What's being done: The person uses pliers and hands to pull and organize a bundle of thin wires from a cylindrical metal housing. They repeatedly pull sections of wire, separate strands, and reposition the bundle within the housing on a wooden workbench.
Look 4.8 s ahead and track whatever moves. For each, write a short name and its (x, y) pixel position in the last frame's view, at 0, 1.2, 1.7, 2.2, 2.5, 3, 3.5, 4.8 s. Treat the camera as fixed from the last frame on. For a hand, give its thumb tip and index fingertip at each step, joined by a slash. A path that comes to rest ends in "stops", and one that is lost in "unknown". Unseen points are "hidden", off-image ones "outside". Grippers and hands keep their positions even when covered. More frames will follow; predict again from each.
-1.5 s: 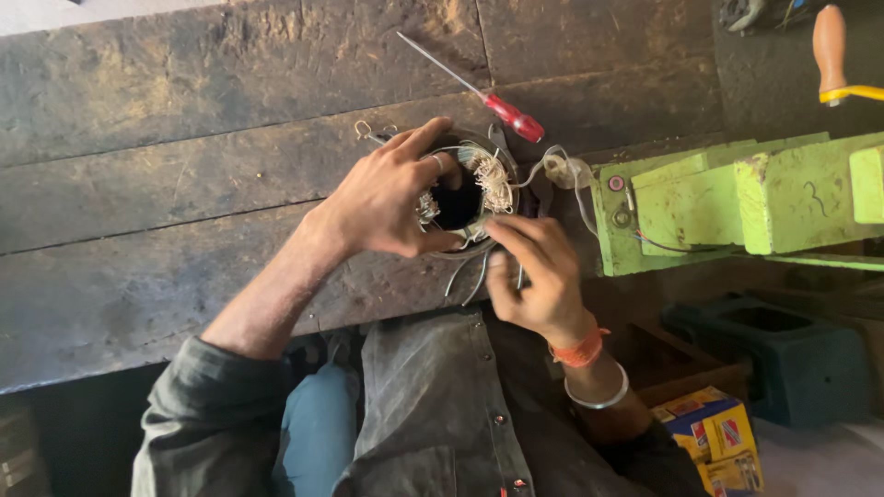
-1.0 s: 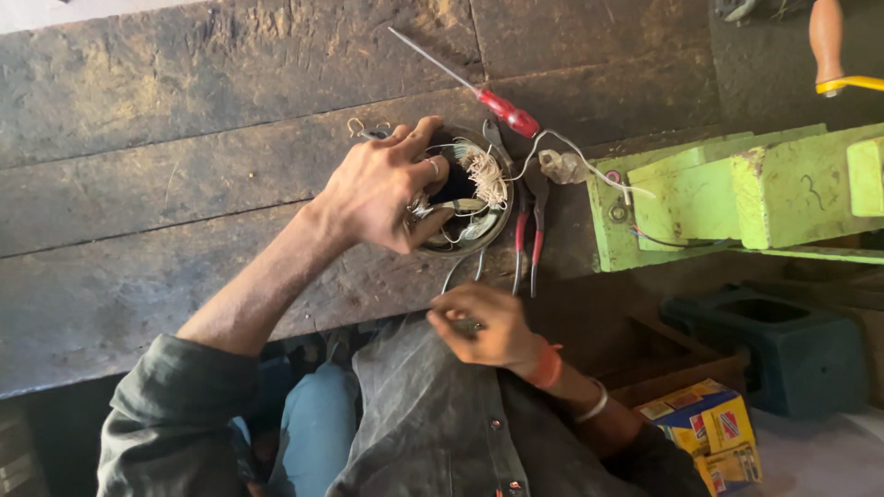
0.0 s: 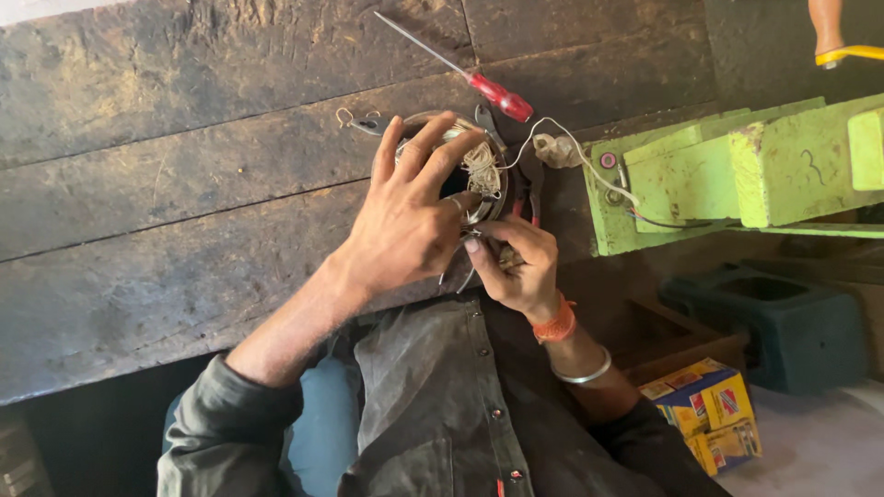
large cable cutters with red and steel handles: (528, 193) (528, 193) (528, 193) (528, 193) (528, 193) (528, 193) (528, 193) (552, 190)
left hand: (452, 230)/(476, 203) (364, 378)/(353, 371) (382, 340)/(368, 347) (435, 324)/(420, 327) (434, 325)/(419, 328) (469, 280)/(445, 231) (448, 267)/(432, 257) (461, 284)/(463, 247)
right hand: (473, 241)/(478, 229) (532, 284)/(535, 275) (540, 278)/(544, 271) (544, 280)/(549, 274) (545, 278)/(550, 272) (544, 277)/(547, 271) (544, 275)/(548, 270) (559, 197)/(580, 231)

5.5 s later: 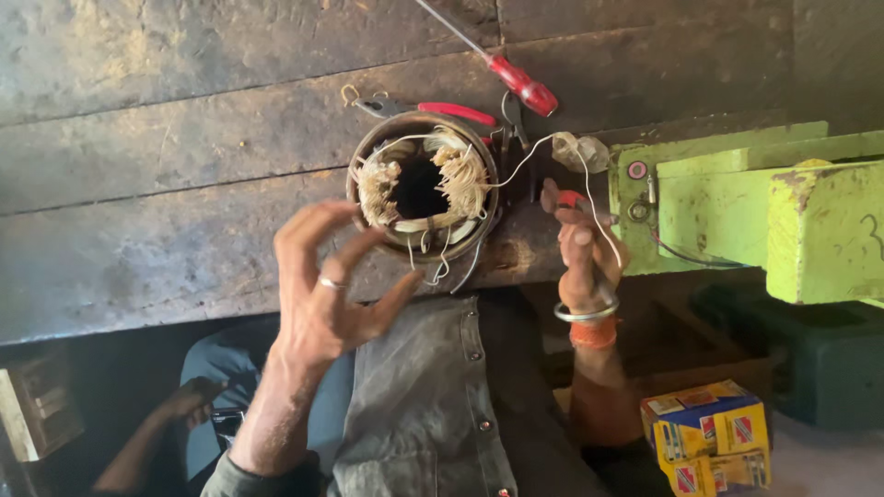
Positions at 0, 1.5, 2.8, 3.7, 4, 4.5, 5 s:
cylindrical metal housing with wire windings: (423, 186) (423, 186) (445, 183) (447, 196) (444, 188) (446, 194) (442, 214)
large cable cutters with red and steel handles: (566, 207) (569, 267) (577, 302) (570, 297) (579, 294) (570, 303) (457, 273)
left hand: (413, 273)/(381, 231) (431, 274)/(427, 251) (497, 264)/(493, 238) (436, 263)/(438, 240) (483, 271)/(483, 255) (421, 253)/(448, 232) (434, 279)/(418, 236)
right hand: (582, 230)/(561, 216) (684, 339)/(626, 320) (781, 403)/(680, 376) outside/(736, 477) outside/(734, 468) outside/(728, 490) outside/(534, 393)

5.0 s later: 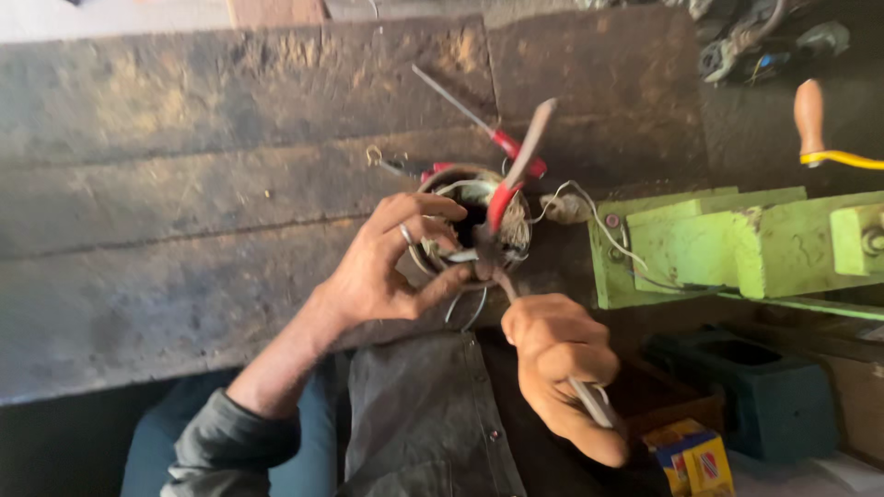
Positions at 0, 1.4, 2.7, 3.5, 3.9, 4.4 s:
cylindrical metal housing with wire windings: (467, 225) (449, 233) (455, 217) (469, 214) stops
large cable cutters with red and steel handles: (501, 248) (521, 329) (487, 313) (455, 319) (471, 313) (500, 311)
left hand: (459, 281)/(453, 237) (545, 312)/(504, 222) (464, 297)/(464, 202) (432, 276)/(471, 208) (452, 266)/(462, 204) (465, 272)/(475, 202)
right hand: (625, 465)/(552, 372) (503, 447)/(585, 222) (542, 373)/(490, 317) (466, 398)/(459, 385) (503, 390)/(505, 300) (513, 369)/(471, 306)

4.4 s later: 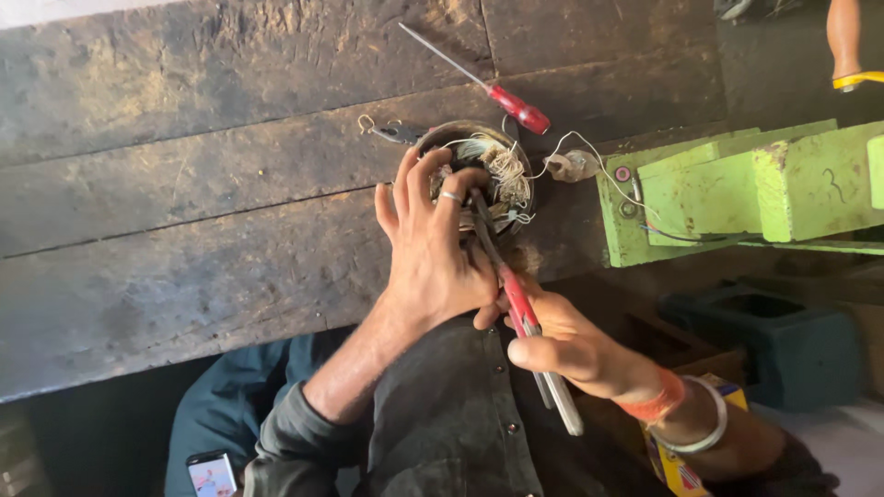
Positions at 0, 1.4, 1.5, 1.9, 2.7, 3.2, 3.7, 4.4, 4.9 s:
large cable cutters with red and steel handles: (514, 290) (517, 272) (515, 276) (523, 283) (502, 294) (596, 327) (565, 255) (565, 234) (566, 211)
left hand: (475, 251)/(480, 176) (477, 219)/(446, 128) (475, 217)/(450, 128) (466, 207)/(450, 138) (465, 217)/(456, 144) (456, 224)/(446, 174) (450, 205)/(435, 154) (443, 221)/(463, 172) (456, 233)/(468, 187)
right hand: (530, 351)/(483, 286) (540, 349)/(533, 316) (523, 348)/(527, 318) (569, 341)/(534, 317) (519, 361)/(512, 342) (616, 403)/(619, 401) (554, 290)/(570, 270) (455, 230)/(510, 106) (488, 193)/(540, 63)

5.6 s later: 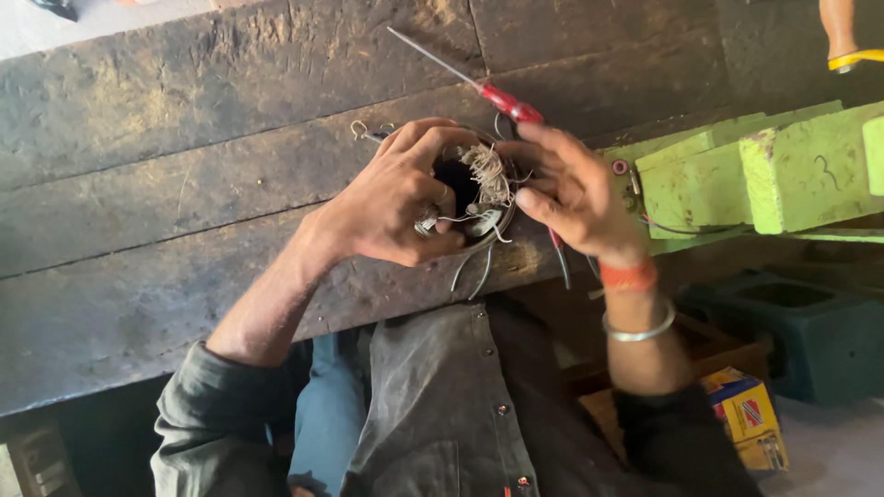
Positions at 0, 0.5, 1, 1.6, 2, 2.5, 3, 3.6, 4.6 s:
small steel cutting pliers: (471, 272) (471, 272) (472, 262) (536, 285) (472, 253) (468, 253) (547, 279) (567, 283) (480, 223)
left hand: (453, 240)/(449, 221) (448, 232)/(425, 230) (460, 180)/(430, 187) (458, 221)/(446, 204) (454, 231)/(444, 219) (447, 237)/(439, 223) (345, 183)/(340, 207) (456, 160)/(457, 174) (441, 188)/(434, 163)
right hand: (523, 197)/(524, 125) (547, 251)/(553, 244) (458, 278)/(485, 238) (549, 354)/(510, 300) (489, 302)/(449, 268) (484, 289)/(463, 286) (537, 302)/(521, 285) (546, 310)/(534, 296) (507, 280)/(457, 243)

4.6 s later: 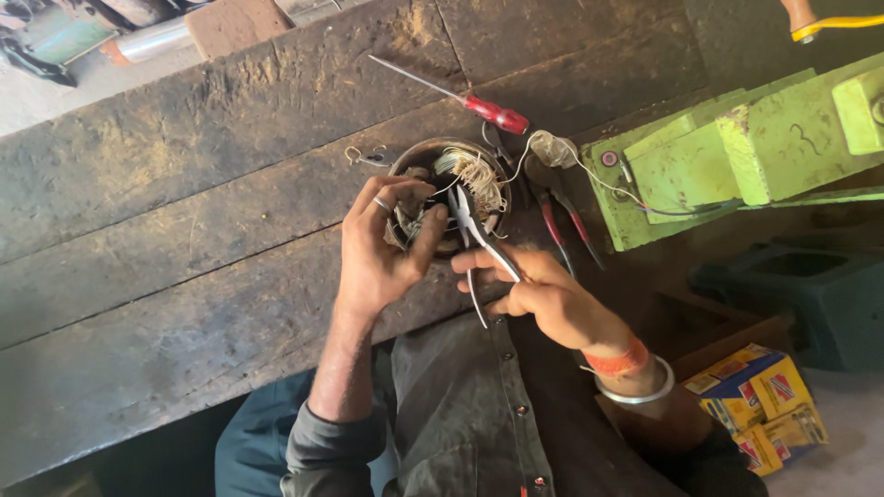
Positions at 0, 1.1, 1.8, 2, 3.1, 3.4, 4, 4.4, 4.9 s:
cylindrical metal housing with wire windings: (447, 197) (444, 204) (444, 204) (444, 204) (444, 204) (444, 204) (441, 206) (446, 215) (383, 143)
small steel cutting pliers: (478, 246) (530, 290) (519, 273) (518, 270) (521, 264) (533, 257) (530, 225) stops
left hand: (436, 212)/(425, 189) (273, 143)/(284, 171) (445, 227)/(438, 217) (446, 221)/(445, 209) (440, 235)/(426, 228) (251, 202)/(281, 207) (434, 228)/(391, 155) (419, 223)/(384, 195) (305, 76)/(281, 53)
right hand: (512, 293)/(459, 262) (545, 312)/(543, 291) (524, 290)/(526, 271) (523, 289)/(525, 272) (525, 284)/(527, 269) (529, 278)/(538, 263) (519, 248)/(538, 226) (449, 227)/(485, 149) (375, 111)/(390, 40)

